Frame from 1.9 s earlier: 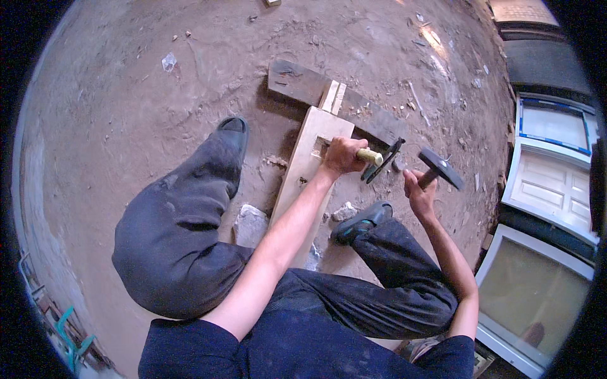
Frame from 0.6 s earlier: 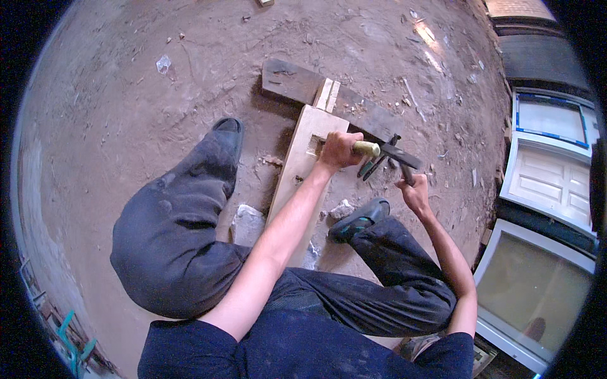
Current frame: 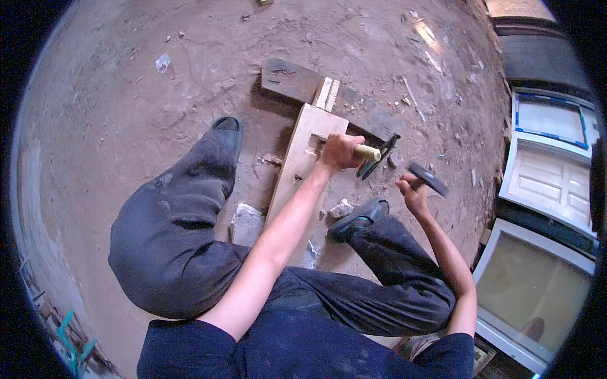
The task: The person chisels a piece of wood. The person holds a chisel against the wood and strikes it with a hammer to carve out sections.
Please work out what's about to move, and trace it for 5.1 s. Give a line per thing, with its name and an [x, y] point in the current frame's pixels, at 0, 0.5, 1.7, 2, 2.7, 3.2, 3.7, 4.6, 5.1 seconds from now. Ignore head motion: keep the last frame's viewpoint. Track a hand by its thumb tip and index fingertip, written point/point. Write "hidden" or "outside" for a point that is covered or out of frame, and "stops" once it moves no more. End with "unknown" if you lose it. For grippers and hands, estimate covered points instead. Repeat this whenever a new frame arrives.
chisel with pale yellow handle: [350, 148] [343, 140] [341, 130] [343, 129] [342, 132] [342, 131] [341, 130] [353, 156] [353, 154]
hammer with wooden handle: [418, 183] [400, 166] [404, 169] [409, 161] [415, 156] [417, 153] [428, 157] [429, 149] [424, 155]
left hand: [365, 153]/[358, 149] [359, 140]/[354, 140] [355, 126]/[348, 126] [359, 126]/[350, 126] [360, 131]/[348, 130] [358, 130]/[349, 129] [359, 129]/[349, 128] [360, 165]/[359, 158] [368, 164]/[367, 154]
right hand: [399, 181]/[405, 190] [394, 181]/[399, 187] [389, 177]/[400, 190] [391, 169]/[400, 183] [395, 161]/[404, 176] [397, 161]/[402, 174] [401, 157]/[405, 171] [412, 156]/[424, 167] [409, 164]/[417, 176]

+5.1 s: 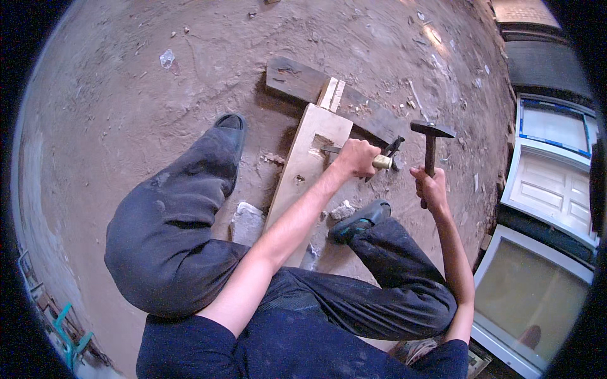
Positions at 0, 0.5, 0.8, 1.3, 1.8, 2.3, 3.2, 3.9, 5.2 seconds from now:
chisel with pale yellow handle: [358, 156] [346, 168] [346, 165] [342, 169] [342, 167] stops
hammer with wooden handle: [430, 161] [527, 159] [440, 221] [381, 219] [380, 221] [374, 221] [371, 223] [376, 221] [390, 223]
left hand: [373, 167]/[372, 157] [364, 175]/[360, 173] [365, 173]/[361, 170] [358, 179]/[357, 175] [358, 176]/[355, 172] [363, 173]/[357, 172] [358, 170]/[353, 167] stops
right hand: [414, 169]/[421, 182] [535, 151]/[516, 139] [452, 206]/[439, 212] [390, 201]/[382, 211] [396, 204]/[386, 209] [385, 203]/[378, 209] [394, 208]/[380, 213] [395, 200]/[383, 207] [414, 213]/[400, 214]

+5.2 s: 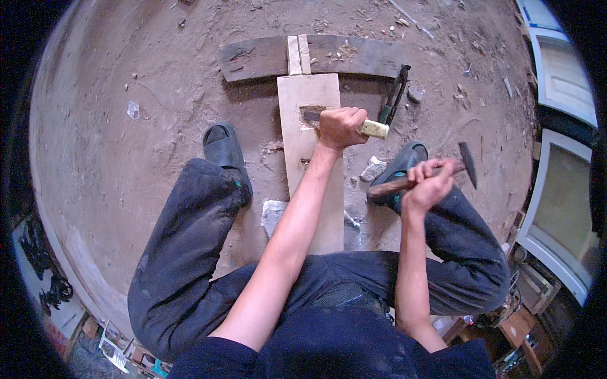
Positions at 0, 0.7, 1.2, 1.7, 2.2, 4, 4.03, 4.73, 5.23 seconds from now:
chisel with pale yellow handle: [345, 123] [345, 121] [345, 118] [344, 116] [343, 115] [346, 110] [346, 110] [348, 114] [346, 124]
hammer with wooden handle: [422, 177] [423, 173] [419, 174] [403, 170] [400, 168] [419, 165] [420, 165] stops
left hand: [368, 122]/[360, 121] [365, 118]/[358, 119] [366, 111]/[357, 115] [363, 109]/[356, 113] [363, 110]/[357, 113] [365, 108]/[358, 106] [369, 110]/[359, 107] [380, 127]/[377, 113] [387, 136]/[367, 123]
right hand: [448, 157]/[431, 163] [448, 148]/[432, 155] [443, 148]/[426, 157] [408, 139]/[403, 155] [401, 138]/[402, 153] [430, 127]/[420, 146] [432, 128]/[421, 147] [440, 127]/[427, 146] [442, 127]/[428, 146]

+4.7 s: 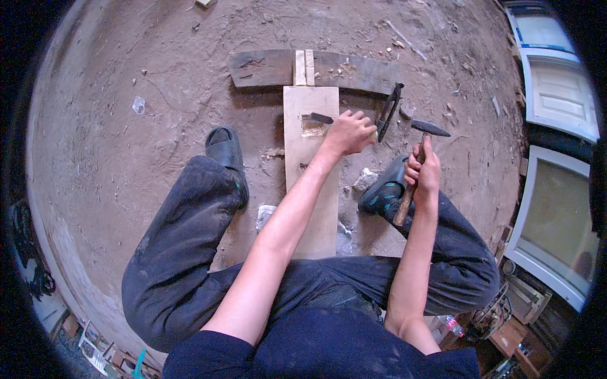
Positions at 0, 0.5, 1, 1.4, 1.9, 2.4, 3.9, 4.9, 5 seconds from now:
hammer with wooden handle: [415, 172] [416, 171] [419, 172] [398, 180] [401, 176] [413, 175] [410, 176] [406, 173] [405, 175]
left hand: [375, 139]/[373, 126] [382, 147]/[364, 134] [376, 135]/[363, 131] [373, 125]/[363, 130] [370, 122]/[363, 126] [375, 130]/[364, 135] [384, 154]/[375, 139] [379, 129]/[370, 136] [378, 128]/[370, 134]
right hand: [430, 138]/[418, 154] [432, 137]/[420, 155] [435, 139]/[421, 154] [407, 148]/[398, 165] [413, 144]/[401, 160] [444, 150]/[420, 157] [442, 149]/[420, 151] [436, 146]/[415, 150] [434, 146]/[414, 149]

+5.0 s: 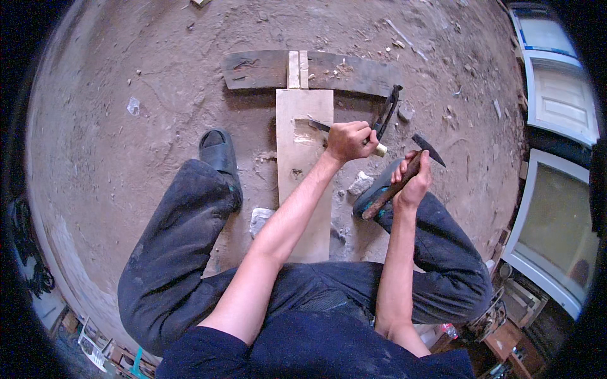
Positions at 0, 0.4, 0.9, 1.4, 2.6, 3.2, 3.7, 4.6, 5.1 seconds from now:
hammer with wooden handle: [399, 182] [398, 182] [393, 186] [388, 195] [384, 194] [398, 196] [398, 196] [394, 195] [382, 189]
left hand: [372, 132]/[364, 138] [370, 133]/[363, 141] [369, 134]/[364, 139] [370, 132]/[363, 139] [364, 123]/[356, 134] [381, 132]/[374, 132] [370, 141]/[365, 138] [377, 138]/[361, 141] [382, 138]/[365, 143]
right hand: [430, 153]/[410, 155] [425, 152]/[405, 150] [424, 153]/[404, 149] [412, 158]/[395, 171] [408, 155]/[393, 169] [433, 162]/[415, 169] [435, 163]/[416, 169] [427, 160]/[410, 167] [393, 150]/[393, 163]

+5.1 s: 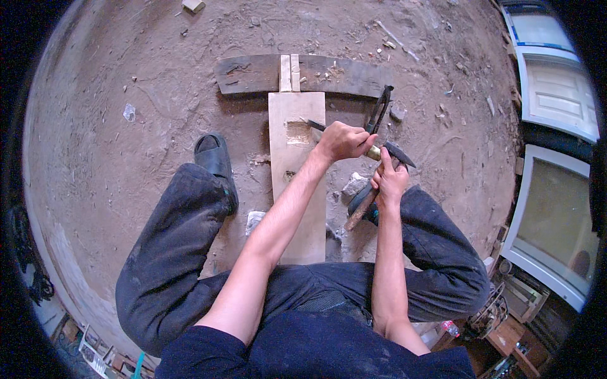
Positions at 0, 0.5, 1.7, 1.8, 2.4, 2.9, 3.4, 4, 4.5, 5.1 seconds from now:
hammer with wooden handle: [376, 189] [371, 188] [384, 186] [387, 186] [380, 196] [394, 183] [421, 182] [386, 190] [384, 195] [401, 197]
left hand: [374, 138]/[358, 143] [371, 136]/[358, 144] [362, 125]/[351, 139] stops
right hand: [385, 150]/[386, 162] [381, 150]/[380, 156] [423, 160]/[402, 172] [430, 166]/[407, 175] [406, 154]/[390, 165] [428, 157]/[411, 160] [462, 187]/[445, 174] [428, 160]/[400, 143] [423, 160]/[389, 147] [425, 158]/[397, 154]

